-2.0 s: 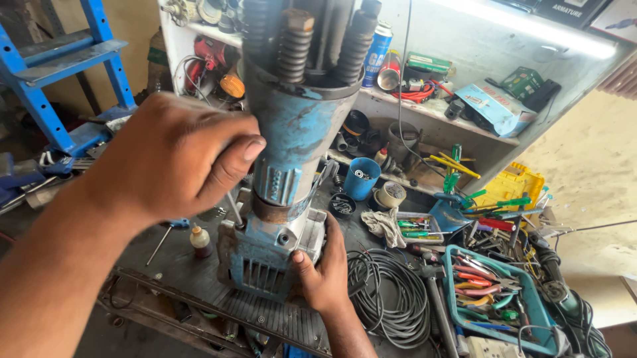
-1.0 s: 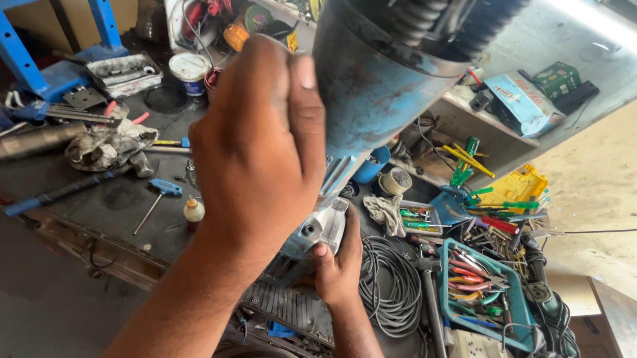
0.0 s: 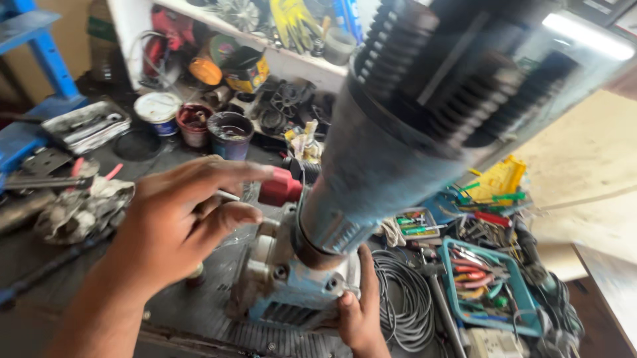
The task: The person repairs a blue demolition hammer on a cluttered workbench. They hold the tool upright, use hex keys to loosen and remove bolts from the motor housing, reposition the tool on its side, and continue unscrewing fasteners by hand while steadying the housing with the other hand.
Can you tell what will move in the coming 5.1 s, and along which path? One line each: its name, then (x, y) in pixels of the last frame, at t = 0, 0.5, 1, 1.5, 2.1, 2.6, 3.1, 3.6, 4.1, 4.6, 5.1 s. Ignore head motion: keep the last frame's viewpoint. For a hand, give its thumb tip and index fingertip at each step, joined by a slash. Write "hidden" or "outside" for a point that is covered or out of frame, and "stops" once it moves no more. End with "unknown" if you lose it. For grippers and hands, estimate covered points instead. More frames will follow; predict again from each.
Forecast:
blue demolition hammer: (333, 219) (373, 299) (376, 341) (378, 344) outside (395, 351) (314, 253) (387, 282) (328, 237) (364, 223) (364, 198)
steel hex key: (227, 196) (240, 230) (252, 259) (236, 251) (222, 244) (224, 314) hidden hidden hidden hidden hidden
left hand: (249, 219)/(253, 179) (265, 250)/(305, 206) (270, 291)/(324, 238) (296, 268)/(375, 235) (246, 251)/(263, 246) (253, 313)/(282, 293) (270, 292)/(284, 274) (277, 280)/(286, 254) (288, 273)/(284, 234) (316, 282)/(305, 238) (239, 239)/(244, 225)
right hand: (349, 298)/(363, 245) (295, 355)/(406, 347) (283, 336)/outside (286, 338)/outside outside outside outside/(326, 303) outside/(339, 318) (355, 299)/(320, 249) (356, 291)/(366, 246) (317, 307)/(380, 257)

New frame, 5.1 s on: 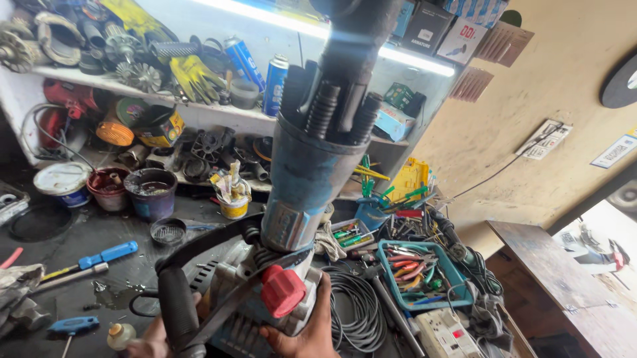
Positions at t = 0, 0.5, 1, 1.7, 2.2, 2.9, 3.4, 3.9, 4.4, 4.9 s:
blue demolition hammer: (292, 221) (291, 225) (303, 220) (325, 230) (324, 246) (336, 253) (360, 317) (342, 322) (322, 287) (296, 289)
steel hex key: hidden hidden hidden hidden hidden hidden (194, 221) (165, 229) (179, 234) (184, 268)
small dark bolt: hidden hidden hidden hidden hidden hidden hidden hidden (232, 233) (249, 304)
left hand: (177, 291)/(183, 278) (175, 295)/(188, 287) (228, 284)/(227, 266) (326, 309)/(321, 274) (387, 345)/(369, 289) (374, 333)/(370, 301) (206, 220)/(206, 220) (218, 230)/(220, 232) (216, 231)/(216, 221) (238, 316)/(234, 301)
right hand: (267, 333)/(319, 270) (266, 333)/(312, 273) (273, 315)/(324, 264) (284, 334)/(338, 281) (322, 346)/(349, 298) (320, 339)/(338, 297) outside/(347, 338) outside/(349, 350) outside/(332, 317) (268, 351)/(333, 300)

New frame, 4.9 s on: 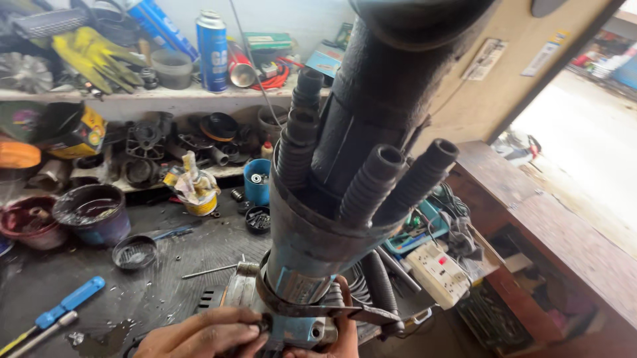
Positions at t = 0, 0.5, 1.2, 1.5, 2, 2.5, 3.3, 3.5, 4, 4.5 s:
blue demolition hammer: (299, 276) (291, 254) (298, 250) (309, 239) (325, 239) (325, 245) (328, 246) (319, 249) (321, 252) (315, 264)
steel hex key: (175, 307) outside (236, 327) (203, 285) (249, 285) (253, 344) (241, 326) (238, 321) (231, 310) (250, 246)
small dark bolt: (265, 322) (262, 310) hidden hidden hidden hidden hidden hidden hidden hidden
left hand: (256, 337)/(249, 327) (251, 338)/(255, 318) (177, 334)/(190, 287) (193, 305)/(212, 262) (268, 273)/(275, 257) (290, 297)/(263, 298) (295, 333)/(287, 316) (225, 263)/(245, 248) (228, 323)/(269, 280) (232, 213)/(255, 285)
right hand: (292, 348)/(336, 274) (282, 340)/(318, 262) (282, 334)/(325, 261) (293, 326)/(330, 267) (300, 313)/(339, 264) (299, 338)/(327, 274) (297, 335)/(326, 286) (296, 336)/(326, 284) (293, 350)/(342, 277) (287, 346)/(338, 273)

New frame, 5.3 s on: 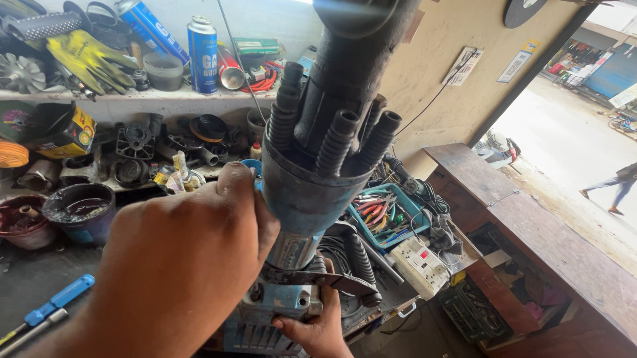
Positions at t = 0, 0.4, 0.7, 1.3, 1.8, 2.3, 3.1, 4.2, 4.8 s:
blue demolition hammer: (294, 247) (289, 244) (293, 240) (279, 240) (262, 241) (223, 285) (252, 338) (260, 333) (266, 306)
steel hex key: (247, 245) (246, 261) (141, 164) hidden hidden hidden hidden outside outside
left hand: (260, 201)/(228, 217) (243, 231)/(250, 209) (132, 186)/(158, 204) (240, 152)/(285, 146) (281, 215)/(280, 169) (185, 209)/(198, 198) (176, 325)/(174, 327) outside (250, 351)/(258, 340)
right hand: (279, 320)/(317, 258) (277, 320)/(313, 256) (285, 319)/(312, 268) outside/(307, 320) outside/(282, 343) (359, 342)/(356, 319) (387, 326)/(389, 331) (403, 284)/(417, 271) outside

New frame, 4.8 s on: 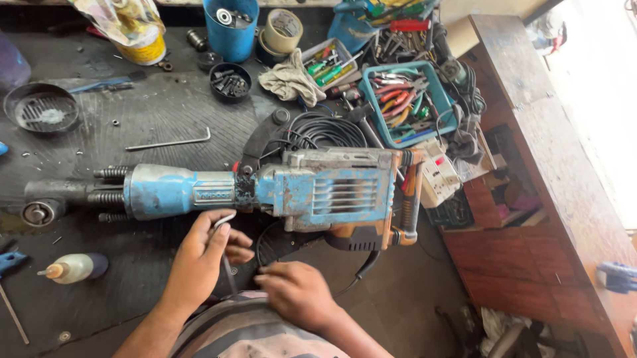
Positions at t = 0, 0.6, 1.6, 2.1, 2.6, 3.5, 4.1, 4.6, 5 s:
steel hex key: (225, 254) (246, 202) (225, 163) (229, 167) (246, 176) (251, 228) (256, 233) (241, 172) (242, 175)
left hand: (225, 226)/(235, 214) (247, 235)/(252, 227) (234, 205)/(231, 199) (239, 206)/(235, 202) (250, 209)/(241, 210) (251, 219)/(253, 222) (239, 222)/(252, 221) (254, 210)/(247, 205) (255, 211)/(238, 198)
right hand: (273, 284)/(269, 272) (245, 206)/(246, 195) (218, 145)/(221, 132) (214, 132)/(221, 115) (238, 169)/(247, 137) (242, 281)/(241, 260) (274, 235)/(274, 211) (229, 128)/(226, 113) (230, 126)/(229, 114)

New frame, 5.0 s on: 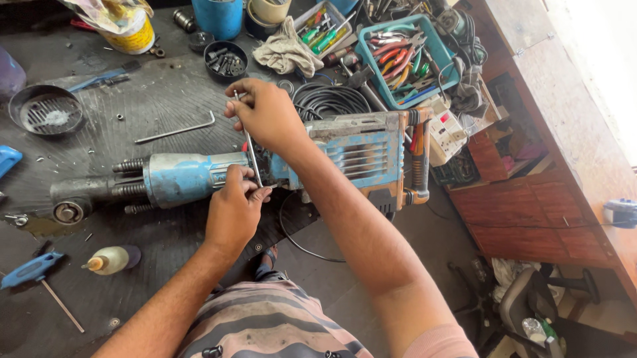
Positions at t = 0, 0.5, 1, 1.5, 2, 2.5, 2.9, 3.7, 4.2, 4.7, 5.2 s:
steel hex key: (252, 154) (257, 159) (268, 215) (258, 222) (252, 165) (247, 153) (250, 148) (280, 211) (266, 214) (249, 216) (244, 152)
left hand: (269, 188)/(251, 177) (272, 192)/(250, 170) (264, 201)/(268, 212) (258, 205)/(262, 210) (253, 197)/(258, 194) (264, 188)/(264, 191) (267, 187)/(250, 195) (255, 201)/(248, 182) (269, 200)/(260, 209) (249, 205)/(251, 214) (261, 193)/(261, 193)
right hand: (233, 105)/(230, 93) (240, 117)/(239, 110) (273, 274)/(263, 255) (268, 266)/(258, 263) (244, 143)/(236, 119) (226, 125)/(218, 104) (228, 104)/(223, 95) (272, 226)/(270, 221) (280, 254)/(261, 245) (253, 271)/(239, 268) (213, 108)/(202, 100)

